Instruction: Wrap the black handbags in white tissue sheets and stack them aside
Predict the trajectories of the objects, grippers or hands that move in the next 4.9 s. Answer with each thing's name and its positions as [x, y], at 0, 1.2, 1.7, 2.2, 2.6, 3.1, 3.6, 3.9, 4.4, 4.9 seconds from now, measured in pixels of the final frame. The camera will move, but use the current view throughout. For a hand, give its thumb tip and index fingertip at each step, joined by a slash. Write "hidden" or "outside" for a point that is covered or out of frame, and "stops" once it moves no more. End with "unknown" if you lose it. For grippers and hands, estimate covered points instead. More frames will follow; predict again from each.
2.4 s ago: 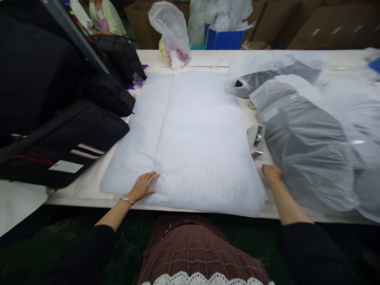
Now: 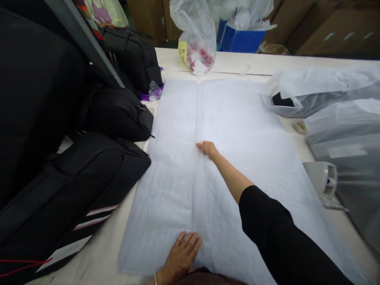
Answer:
white tissue sheet: [223, 166] [222, 159] [222, 166] [215, 160] [217, 159] [221, 163] [225, 163] [221, 160] [220, 155] [220, 153]
strip of clear tape: hidden hidden hidden [337, 203] [345, 199] [336, 213] [318, 200] [216, 151] [204, 145] [207, 143]
left hand: [200, 271]/[202, 240] [208, 195]/[211, 181] [210, 170]/[212, 157] [212, 163]/[213, 154] [212, 163]/[213, 154] [211, 163]/[212, 154] [211, 166]/[212, 156] [212, 166]/[212, 156] [212, 166]/[212, 156] [212, 165]/[211, 153]
right hand: [195, 144]/[201, 147] [205, 128]/[208, 127] [279, 170]/[280, 168] [347, 202]/[340, 203] [352, 197]/[351, 200] [343, 217]/[351, 218] [306, 191]/[308, 191] [219, 149]/[221, 148] [206, 143]/[208, 138] [212, 140]/[217, 131]

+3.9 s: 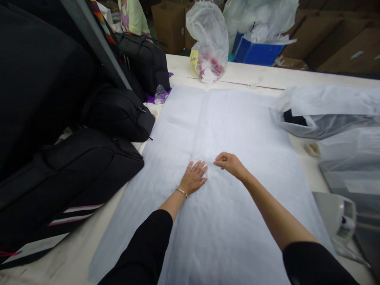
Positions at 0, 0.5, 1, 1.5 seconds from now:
white tissue sheet: [217, 174] [216, 169] stops
strip of clear tape: [211, 164] [201, 155] [205, 154] [202, 152]
left hand: [206, 179]/[208, 168] [206, 179]/[208, 168] [206, 178]/[207, 164] [206, 135]/[205, 130]
right hand: [214, 162]/[218, 162] [204, 153]/[207, 148] [210, 151]/[217, 143] [211, 151]/[216, 143]

